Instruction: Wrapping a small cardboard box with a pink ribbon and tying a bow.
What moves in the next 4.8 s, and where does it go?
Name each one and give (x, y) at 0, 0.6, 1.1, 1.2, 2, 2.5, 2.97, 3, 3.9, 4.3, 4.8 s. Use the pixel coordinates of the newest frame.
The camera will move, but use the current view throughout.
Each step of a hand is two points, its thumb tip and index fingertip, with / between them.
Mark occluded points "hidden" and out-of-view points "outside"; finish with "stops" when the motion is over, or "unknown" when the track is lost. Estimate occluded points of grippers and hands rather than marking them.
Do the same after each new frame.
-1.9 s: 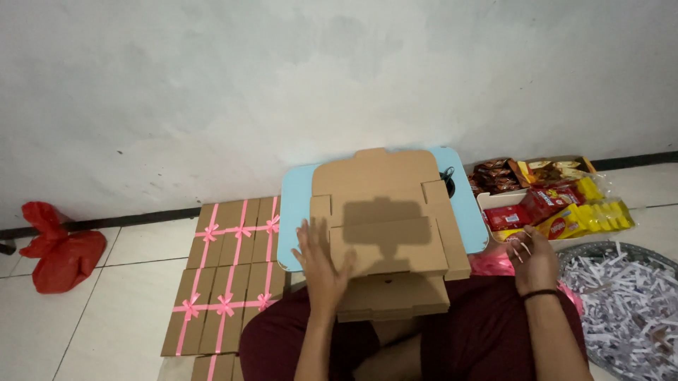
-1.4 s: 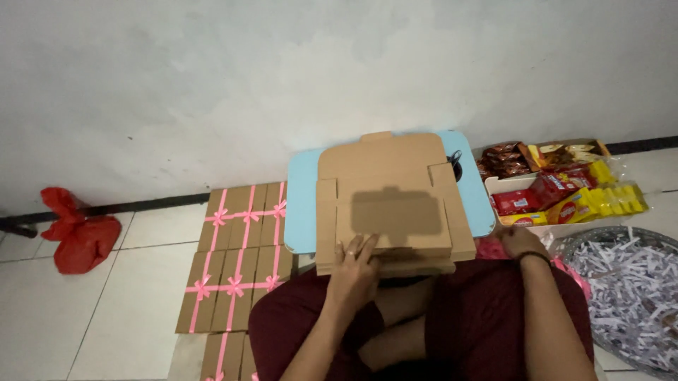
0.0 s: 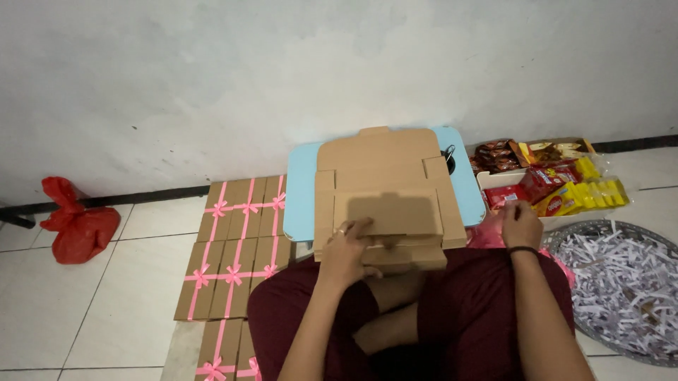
small cardboard box: (388, 215) (388, 215) (388, 215) (388, 215) (388, 215) (388, 215) (388, 215) (388, 215) (388, 215) (388, 215) (392, 240)
pink ribbon: (500, 220) (452, 285) (425, 356) (395, 344) (417, 331) (405, 345) (403, 343) (403, 343) (421, 331) (401, 230) (393, 233)
left hand: (377, 277)/(379, 245) (464, 334)/(465, 289) (366, 311)/(371, 309) (280, 344)/(298, 363) (253, 352)/(222, 345) (382, 345)/(379, 323) (410, 342)/(410, 342) (411, 341)/(407, 343) (407, 358)/(401, 354) (391, 263)/(392, 272) (361, 240)/(363, 243)
right hand: (510, 204)/(510, 208) (438, 347)/(442, 355) (449, 348)/(452, 346) (472, 327)/(472, 342) (613, 288)/(621, 278) (431, 345)/(426, 330) (408, 336)/(410, 336) (406, 337)/(409, 341) (436, 313)/(437, 319) (411, 195)/(415, 196) (423, 228)/(427, 231)

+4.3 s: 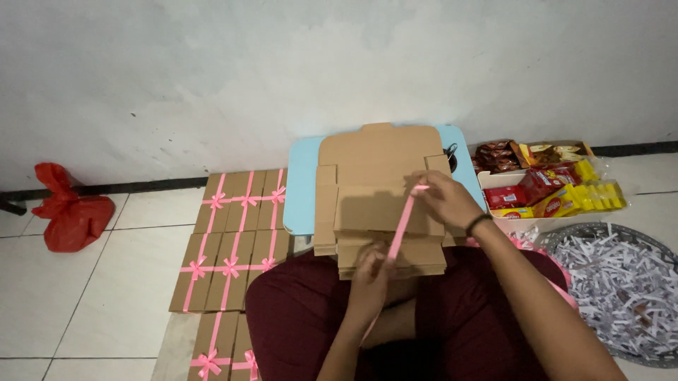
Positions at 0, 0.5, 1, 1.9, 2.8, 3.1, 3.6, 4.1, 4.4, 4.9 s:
small cardboard box: (389, 211) (393, 235) (394, 234) (395, 234) (403, 271) (403, 312) (392, 304) (389, 307) (408, 281) (414, 207)
pink ribbon: (403, 224) (394, 228) (392, 225) (394, 229) (400, 264) (399, 315) (394, 302) (403, 284) (408, 275) (387, 213)
left hand: (392, 258)/(392, 266) (362, 234)/(364, 237) (357, 225)/(357, 227) (363, 233)/(360, 234) (371, 283)/(376, 259) (384, 342)/(392, 310) unknown
right hand: (414, 191)/(417, 192) (424, 224)/(427, 227) (430, 216)/(426, 219) (421, 227)/(421, 227) (429, 251)/(433, 257) (418, 293)/(414, 277) (467, 268)/(442, 252) outside/(449, 286) (471, 359)/(485, 273) (463, 242)/(443, 218)

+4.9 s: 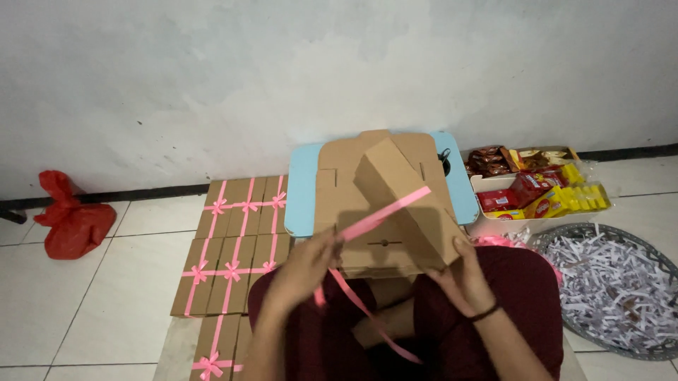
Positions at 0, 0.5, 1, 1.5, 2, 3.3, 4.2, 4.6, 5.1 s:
small cardboard box: (409, 206) (385, 210) stops
pink ribbon: (383, 214) (381, 171) (380, 170) (373, 140) (346, 187) (335, 166) (341, 158) (352, 164) (359, 148)
left hand: (337, 239)/(342, 257) (366, 160)/(362, 161) (368, 158)/(367, 157) (356, 148)/(358, 144) (327, 144)/(335, 136) (300, 72)/(313, 58) (331, 59)/(340, 15) (354, 25)/(349, 12) (377, 22)/(373, 15)
right hand: (455, 240)/(437, 219) (422, 221)/(395, 249) (412, 192)/(409, 183) (388, 148)/(382, 159) (415, 110)/(399, 123) (463, 39)/(461, 45) outside (384, 14)/(396, 24) (364, 19)/(384, 15)

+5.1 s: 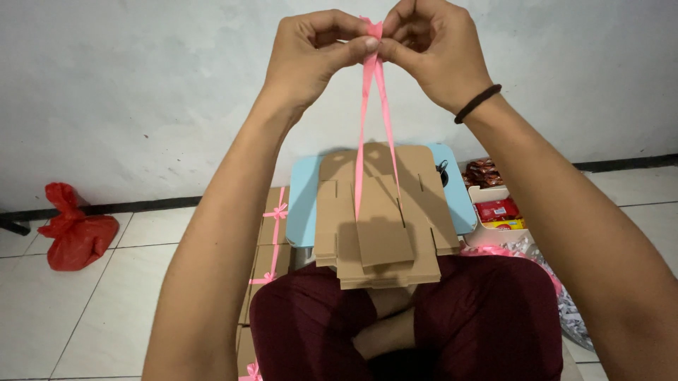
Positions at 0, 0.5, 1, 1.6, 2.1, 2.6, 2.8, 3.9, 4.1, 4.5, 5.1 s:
pink ribbon: (361, 159) (370, 149) (380, 206) (381, 216) (382, 217) (380, 220) (379, 220) (381, 218) (381, 218) (382, 220) (380, 228)
left hand: (378, 44)/(374, 37) (372, 47)/(370, 36) (213, 156)/(205, 146) (258, 249)/(249, 251) (350, 213)/(353, 216) (344, 234)/(341, 236) (346, 242)/(348, 247) (409, 291)/(417, 299) (408, 292)/(416, 302) (404, 292)/(414, 298) (396, 284)/(404, 294)
right hand: (365, 41)/(384, 37) (393, 18)/(398, 26) (545, 90)/(551, 89) (508, 180)/(507, 171) (404, 229)/(403, 206) (415, 214)/(412, 210) (409, 202)/(410, 202) (367, 179)/(373, 181) (366, 179)/(370, 182) (367, 179)/(371, 180) (373, 175)/(371, 181)

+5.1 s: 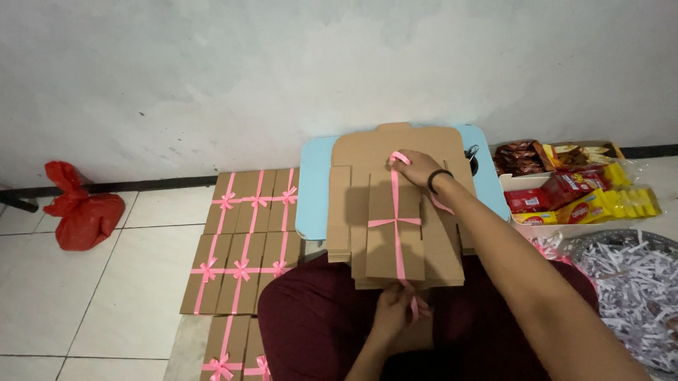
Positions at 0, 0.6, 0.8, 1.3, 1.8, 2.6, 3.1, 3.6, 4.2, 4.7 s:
small cardboard box: (395, 223) (408, 226) (412, 222) (408, 223) (407, 225) (404, 222) (406, 223) stops
pink ribbon: (396, 220) (422, 236) (406, 223) stops
left hand: (413, 284)/(421, 294) (364, 288)/(374, 291) (338, 249)/(355, 235) (339, 217)/(349, 214) (372, 221)/(379, 215) (384, 260)/(376, 201) (385, 260)/(377, 199) (384, 252)/(374, 201) (313, 210)/(323, 207) (305, 218)/(317, 217)
right hand: (391, 163)/(389, 168) (441, 162)/(438, 167) (465, 171)/(457, 168) (460, 211)/(455, 205) (419, 230)/(416, 206) (399, 255)/(404, 202) (399, 255)/(403, 201) (413, 239)/(417, 194) (480, 189)/(476, 175) (523, 161)/(513, 149)

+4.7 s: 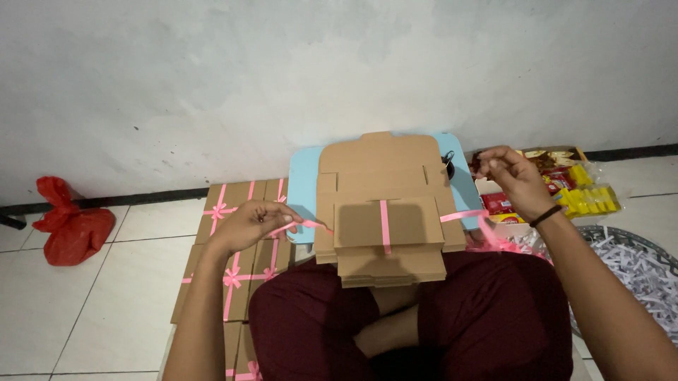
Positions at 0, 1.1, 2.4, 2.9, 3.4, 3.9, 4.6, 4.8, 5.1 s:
pink ribbon: (385, 224) (386, 225) (387, 223) (383, 188) (383, 186) (385, 190) (384, 194) stops
left hand: (292, 218)/(304, 217) (290, 208)/(295, 212) (347, 186)/(360, 182) (366, 181)/(372, 164) (381, 183)/(375, 161) (387, 184)/(384, 174) (379, 193)/(377, 188) stops
right hand: (491, 162)/(481, 153) (499, 203)/(485, 205) (411, 171)/(405, 163) (396, 181)/(395, 173) (388, 189)/(390, 179) (391, 181)/(393, 180) (394, 186)/(395, 176) (390, 200)/(391, 184) (386, 203)/(388, 206)

